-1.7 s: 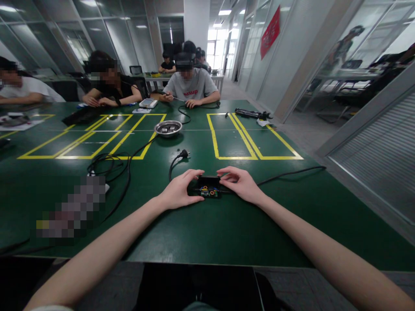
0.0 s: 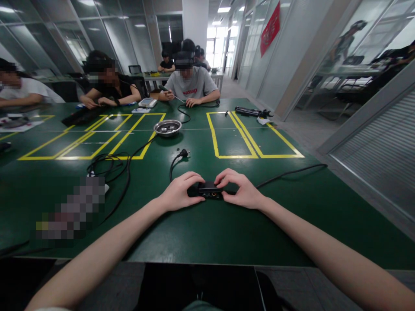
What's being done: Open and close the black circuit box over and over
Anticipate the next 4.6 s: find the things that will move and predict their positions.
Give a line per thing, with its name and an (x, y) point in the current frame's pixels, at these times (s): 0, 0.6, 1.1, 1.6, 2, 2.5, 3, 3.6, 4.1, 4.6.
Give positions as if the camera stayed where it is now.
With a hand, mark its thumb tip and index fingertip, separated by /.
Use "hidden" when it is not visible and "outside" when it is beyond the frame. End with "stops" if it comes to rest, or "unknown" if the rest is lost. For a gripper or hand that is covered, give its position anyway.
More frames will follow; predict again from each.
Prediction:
black box lid: (208, 186) (209, 187) (209, 187) (211, 187) (212, 188) (211, 189) (210, 189) (213, 189) (214, 190) (227, 168)
black box base: (209, 195) (210, 194) (210, 192) (211, 192) (212, 193) (211, 193) (210, 193) (214, 195) (214, 195) (227, 172)
circuit board with black power cord: (209, 194) (210, 192) (210, 189) (211, 189) (212, 190) (211, 191) (211, 191) (214, 192) (215, 192) (227, 170)
left hand: (203, 198)/(205, 186) (204, 197)/(204, 189) (206, 197)/(207, 184) (208, 194)/(210, 186) (209, 196)/(211, 187) (209, 196)/(209, 185) (210, 196)/(210, 184) (207, 195)/(211, 185) (205, 194)/(212, 184) (203, 188)/(211, 171)
right hand: (223, 192)/(221, 193) (222, 198)/(220, 194) (219, 194)/(213, 187) (216, 194)/(214, 189) (213, 195)/(213, 190) (213, 196)/(212, 191) (211, 195)/(209, 190) (211, 198)/(208, 186) (214, 203)/(212, 192) (225, 173)/(229, 170)

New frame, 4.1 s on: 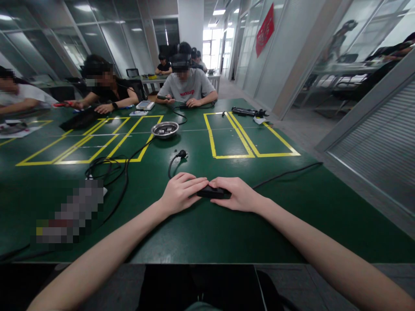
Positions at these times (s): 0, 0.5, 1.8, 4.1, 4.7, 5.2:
black box lid: (211, 190) (224, 168) (281, 147) hidden (207, 187) (208, 180)
black box base: (212, 195) (224, 172) (281, 151) hidden (212, 211) (208, 205)
circuit board with black power cord: (212, 193) (225, 170) (282, 149) hidden (210, 199) (207, 192)
left hand: (203, 194)/(209, 184) (200, 189)/(207, 172) (200, 193)/(208, 182) (201, 195)/(207, 191) (209, 206)/(203, 198) (202, 194)/(198, 191)
right hand: (212, 203)/(210, 192) (223, 173)/(226, 170) (277, 149)/(285, 148) unknown

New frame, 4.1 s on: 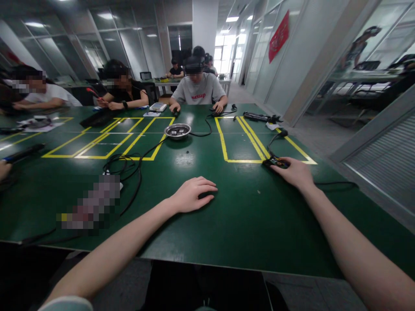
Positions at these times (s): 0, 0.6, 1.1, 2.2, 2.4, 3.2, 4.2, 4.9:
black box lid: hidden (220, 190) (220, 183) (217, 179) stops
black box base: hidden (223, 213) (219, 208) (219, 208) (219, 208) (219, 208) (219, 208) (220, 198)
circuit board with black power cord: hidden (222, 201) (219, 195) (217, 192) (216, 192) (217, 189) (218, 201) (221, 196)
left hand: (213, 197)/(219, 193) (221, 208)/(214, 201) (213, 196)/(208, 193) (212, 195)/(210, 188) (211, 195)/(210, 188) (198, 180)/(184, 191) (199, 187)/(183, 192) (206, 190)/(202, 196)

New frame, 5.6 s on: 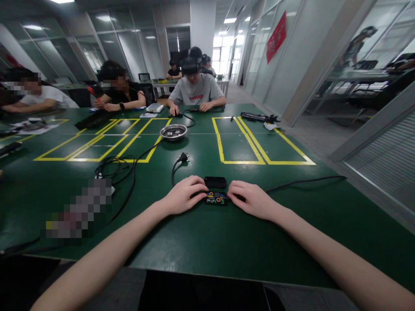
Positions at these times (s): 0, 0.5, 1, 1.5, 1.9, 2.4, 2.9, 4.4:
black box lid: (215, 182) (214, 183) (217, 186) (217, 188) (216, 188) (214, 195) (216, 194) (216, 192)
left hand: (205, 194)/(208, 192) (208, 201)/(210, 188) (208, 208)/(211, 188) (207, 208)/(211, 186) (206, 208)/(213, 183) (207, 208)/(208, 197) (208, 201)/(212, 190) (211, 199)/(213, 191)
right hand: (229, 195)/(230, 201) (230, 193)/(216, 188) (231, 193)/(219, 180) (231, 189)/(222, 178) (229, 191)/(220, 185) (228, 205)/(220, 201) (223, 203)/(213, 193) (216, 202)/(215, 191)

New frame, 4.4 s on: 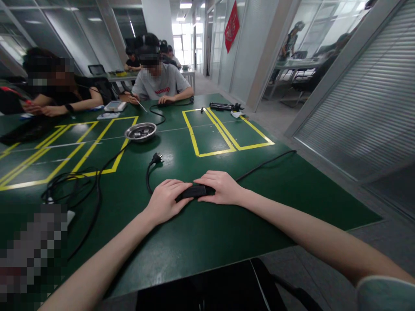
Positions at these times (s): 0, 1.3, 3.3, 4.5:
black box lid: (195, 188) (198, 189) (255, 141) (243, 149)
black box base: (196, 194) (198, 194) (253, 145) (240, 154)
circuit board with black power cord: (196, 191) (198, 192) (258, 143) (251, 149)
left hand: (192, 196)/(193, 187) (193, 196)/(195, 186) (194, 207)/(200, 199) (194, 207)/(199, 199)
right hand: (197, 198)/(195, 187) (199, 199)/(195, 188) (257, 145)/(259, 143) (242, 153)/(244, 153)

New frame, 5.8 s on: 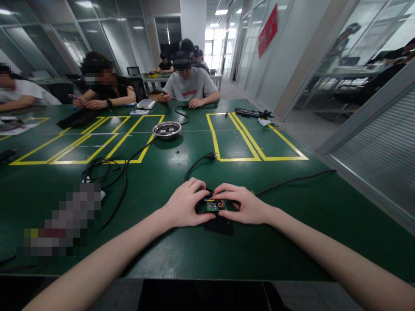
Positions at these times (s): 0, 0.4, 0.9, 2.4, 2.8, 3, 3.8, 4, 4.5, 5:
black box lid: (210, 194) (211, 189) (210, 186) (208, 178) stops
black box base: (219, 227) (219, 227) (218, 219) (213, 205) stops
circuit board with black power cord: (216, 206) (215, 206) (215, 201) (212, 190) (208, 187) (209, 187) (211, 199) (211, 201) (212, 204) (213, 205)
left hand: (214, 217)/(211, 198) (213, 216)/(212, 197) (212, 214)/(207, 197) (200, 189)/(200, 188) (196, 187)/(196, 186) (196, 188)/(196, 187) (198, 200)/(201, 199) (199, 202)/(200, 200) (200, 204)/(200, 204) (198, 206)/(201, 207)
right hand: (218, 213)/(211, 204) (218, 212)/(211, 205) (216, 207)/(211, 199) (221, 194)/(217, 186) (225, 184)/(230, 191) (228, 184)/(230, 190) (231, 195)/(231, 200) (231, 196)/(232, 202) (230, 197)/(232, 204) (227, 206)/(228, 207)

